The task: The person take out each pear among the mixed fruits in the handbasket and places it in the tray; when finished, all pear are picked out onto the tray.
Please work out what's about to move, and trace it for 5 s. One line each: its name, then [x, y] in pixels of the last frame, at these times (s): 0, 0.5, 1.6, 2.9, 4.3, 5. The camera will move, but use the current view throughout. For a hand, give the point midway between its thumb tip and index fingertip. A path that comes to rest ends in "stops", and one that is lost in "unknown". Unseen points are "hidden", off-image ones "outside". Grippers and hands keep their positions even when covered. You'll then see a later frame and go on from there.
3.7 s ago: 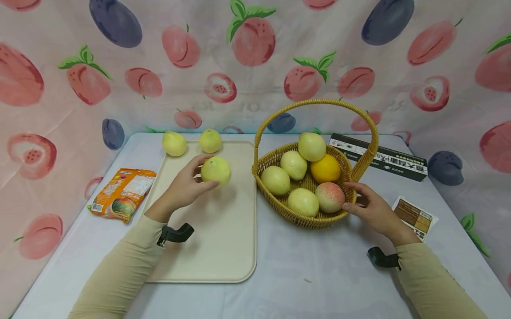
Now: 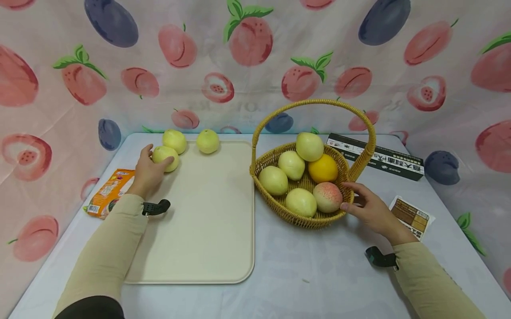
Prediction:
left hand: [163, 149] [175, 148] [270, 185] [309, 189] [314, 203] [315, 196]

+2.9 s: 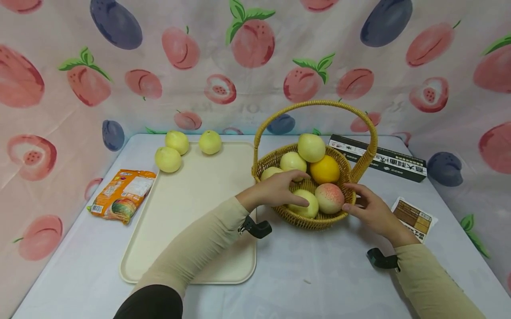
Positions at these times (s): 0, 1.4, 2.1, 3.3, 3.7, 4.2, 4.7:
pale yellow pear: [303, 204] [305, 204] [307, 202] [309, 191] [296, 187] [270, 187] [237, 184]
left hand: [310, 189] [316, 204] [317, 197] [313, 188] [299, 183] [272, 183] [239, 179]

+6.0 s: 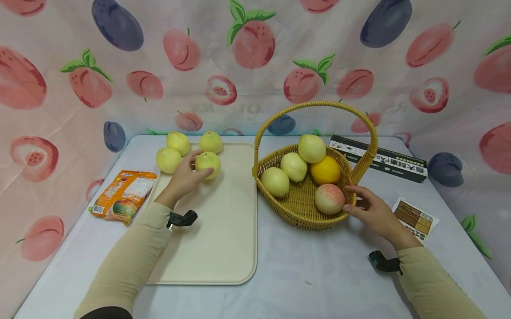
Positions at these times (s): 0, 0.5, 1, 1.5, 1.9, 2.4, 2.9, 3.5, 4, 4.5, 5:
left hand: [210, 160] [210, 161] [209, 157] [209, 155] [209, 155] [211, 153] [234, 168] [269, 184] [293, 181] [297, 179] [297, 180]

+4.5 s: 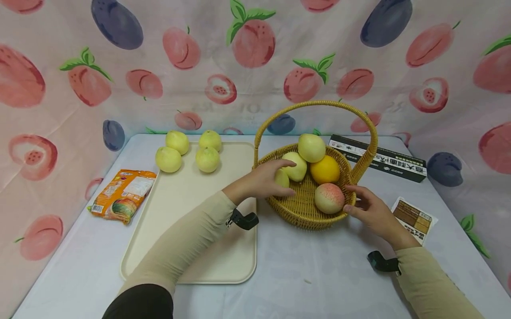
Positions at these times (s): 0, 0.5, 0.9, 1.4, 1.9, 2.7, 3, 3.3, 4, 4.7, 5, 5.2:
pale yellow pear: [278, 181] [283, 185] [287, 187] [288, 187] [289, 188] [292, 184] [291, 181] [286, 181] [258, 184] [210, 175] [191, 178] [183, 182]
left hand: [296, 178] [297, 179] [298, 184] [297, 187] [296, 187] [296, 180] [294, 178] [289, 176] [259, 180] [210, 172] [191, 173] [183, 176]

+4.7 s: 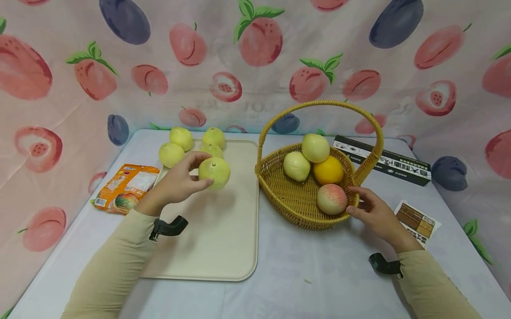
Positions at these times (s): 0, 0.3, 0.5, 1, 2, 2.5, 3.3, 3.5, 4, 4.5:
pale yellow pear: [214, 173] [195, 174] [187, 179] [170, 178] [164, 178] stops
left hand: [213, 169] [194, 170] [186, 173] [171, 170] [164, 171] unknown

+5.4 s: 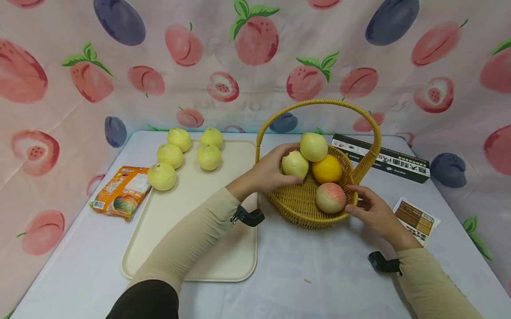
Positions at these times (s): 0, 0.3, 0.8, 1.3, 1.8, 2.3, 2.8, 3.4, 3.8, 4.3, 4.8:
pale yellow pear: [314, 147] [314, 147] [313, 147] [314, 147] [314, 147] [315, 148] [318, 148] [320, 163] [308, 172] [293, 179] [269, 187]
left hand: [301, 161] [309, 151] [314, 143] [314, 141] [316, 142] [317, 142] [322, 144] [324, 158] [313, 167] [297, 176] [272, 184]

